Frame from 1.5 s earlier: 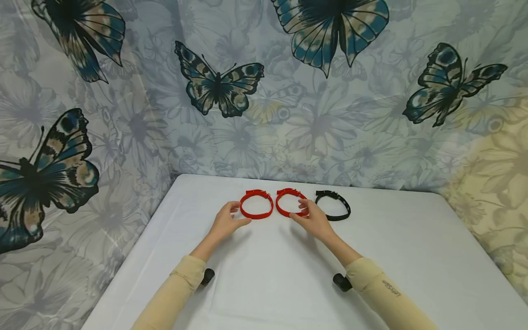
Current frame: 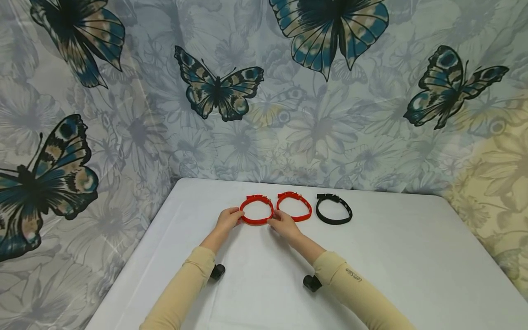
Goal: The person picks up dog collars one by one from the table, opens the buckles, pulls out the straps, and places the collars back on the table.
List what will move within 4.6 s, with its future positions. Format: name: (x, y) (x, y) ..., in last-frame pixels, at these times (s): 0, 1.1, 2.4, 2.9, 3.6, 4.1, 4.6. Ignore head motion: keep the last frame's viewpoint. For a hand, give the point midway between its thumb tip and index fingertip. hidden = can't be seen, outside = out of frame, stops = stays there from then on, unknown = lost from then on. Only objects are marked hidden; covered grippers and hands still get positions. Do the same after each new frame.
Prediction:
red dog collar: (257, 210) (269, 221) (287, 250) (288, 253) stops
left hand: (248, 212) (262, 229) (278, 261) (279, 263) (278, 255) stops
right hand: (278, 216) (290, 228) (308, 258) (313, 256) (315, 259) (316, 256) (316, 252)

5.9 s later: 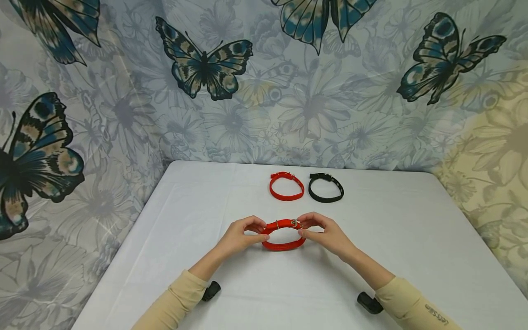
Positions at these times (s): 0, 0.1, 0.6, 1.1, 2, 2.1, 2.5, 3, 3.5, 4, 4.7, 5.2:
left hand: (275, 233) (276, 233) (278, 233) (284, 230) (284, 234) stops
right hand: (305, 227) (305, 227) (305, 228) (305, 228) (296, 230) (296, 230) (296, 230) (295, 232) stops

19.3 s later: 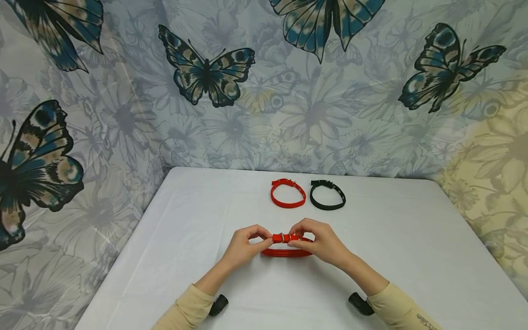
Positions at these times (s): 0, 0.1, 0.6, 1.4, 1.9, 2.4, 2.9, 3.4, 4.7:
red dog collar: (286, 246) (287, 246) (287, 246) (287, 247) (289, 248) (289, 251) (293, 250) (297, 226) (302, 216)
left hand: (279, 241) (279, 242) (279, 240) (287, 241) (284, 239) (278, 236) (268, 228) (259, 214) (252, 208)
right hand: (296, 242) (296, 242) (297, 241) (296, 242) (303, 240) (310, 239) (332, 224) (354, 211) (367, 214)

